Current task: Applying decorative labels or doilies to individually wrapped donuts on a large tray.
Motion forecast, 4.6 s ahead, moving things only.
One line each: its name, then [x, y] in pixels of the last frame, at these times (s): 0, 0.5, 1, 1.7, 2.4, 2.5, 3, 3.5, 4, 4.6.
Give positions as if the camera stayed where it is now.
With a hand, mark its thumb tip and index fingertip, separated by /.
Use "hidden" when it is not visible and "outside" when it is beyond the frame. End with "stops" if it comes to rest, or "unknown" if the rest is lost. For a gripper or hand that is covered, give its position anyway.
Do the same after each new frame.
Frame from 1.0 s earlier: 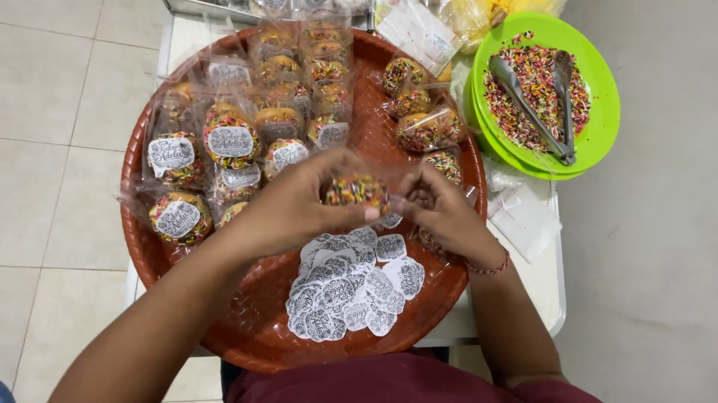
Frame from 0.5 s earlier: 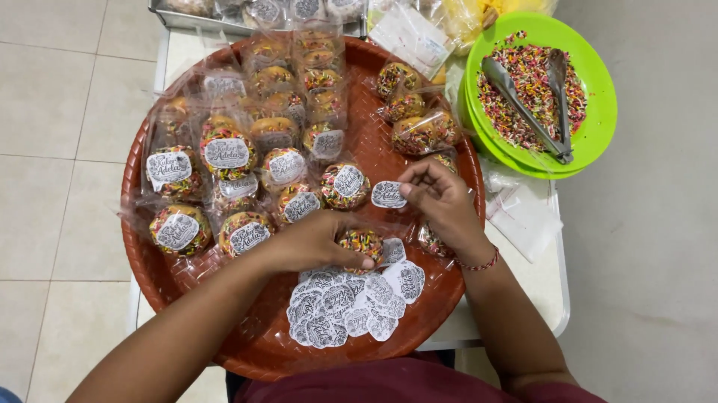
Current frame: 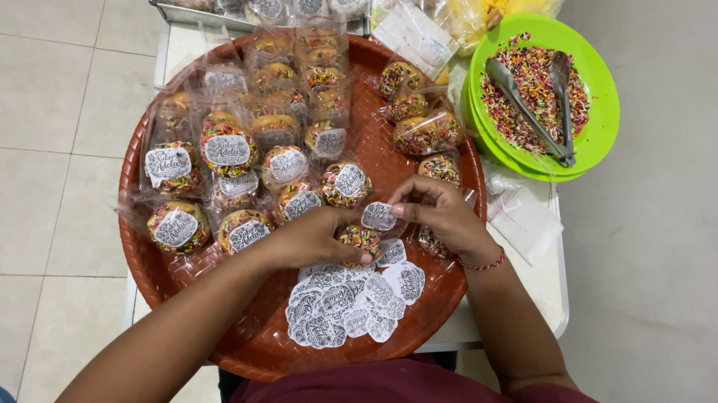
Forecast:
white printed label: [379, 216] [378, 224] [377, 230] [377, 233] [378, 234] [377, 234] [375, 227] [373, 229] [370, 234] [368, 241]
left hand: [371, 259]/[373, 226] [372, 260]/[371, 235] [373, 261]/[371, 232] [380, 267]/[369, 250] [366, 252]/[367, 220] [370, 255]/[371, 222] [372, 246]/[370, 212] [375, 250]/[379, 207] [372, 254]/[375, 216] [374, 245]/[370, 231]
right hand: [391, 209]/[389, 201] [391, 220]/[385, 203] [394, 218]/[384, 212] [391, 229]/[384, 218] [399, 207]/[385, 214] [403, 200]/[386, 211] [408, 191]/[390, 211] [406, 198]/[387, 210] [404, 203]/[387, 218] [403, 217]/[387, 229]

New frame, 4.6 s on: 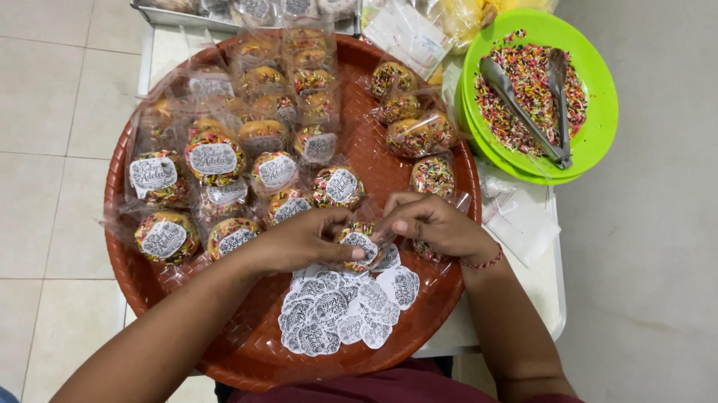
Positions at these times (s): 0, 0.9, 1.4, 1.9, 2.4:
wrapped sprinkle donut: [359, 245] [203, 274] [177, 260] [178, 269] [178, 269]
white printed label: [359, 247] [203, 286] [176, 270] [174, 278] [174, 278]
wrapped sprinkle donut: [405, 138] [405, 138] [405, 138] [405, 138] [394, 209]
left hand: [364, 252]/[361, 236] [194, 292]/[199, 256] [161, 270]/[130, 258] [185, 271]/[79, 226] [377, 255]/[346, 159]
right hand: [393, 223]/[378, 235] [369, 221]/[366, 216] [416, 180]/[407, 171] [417, 169]/[416, 134] [425, 215]/[399, 199]

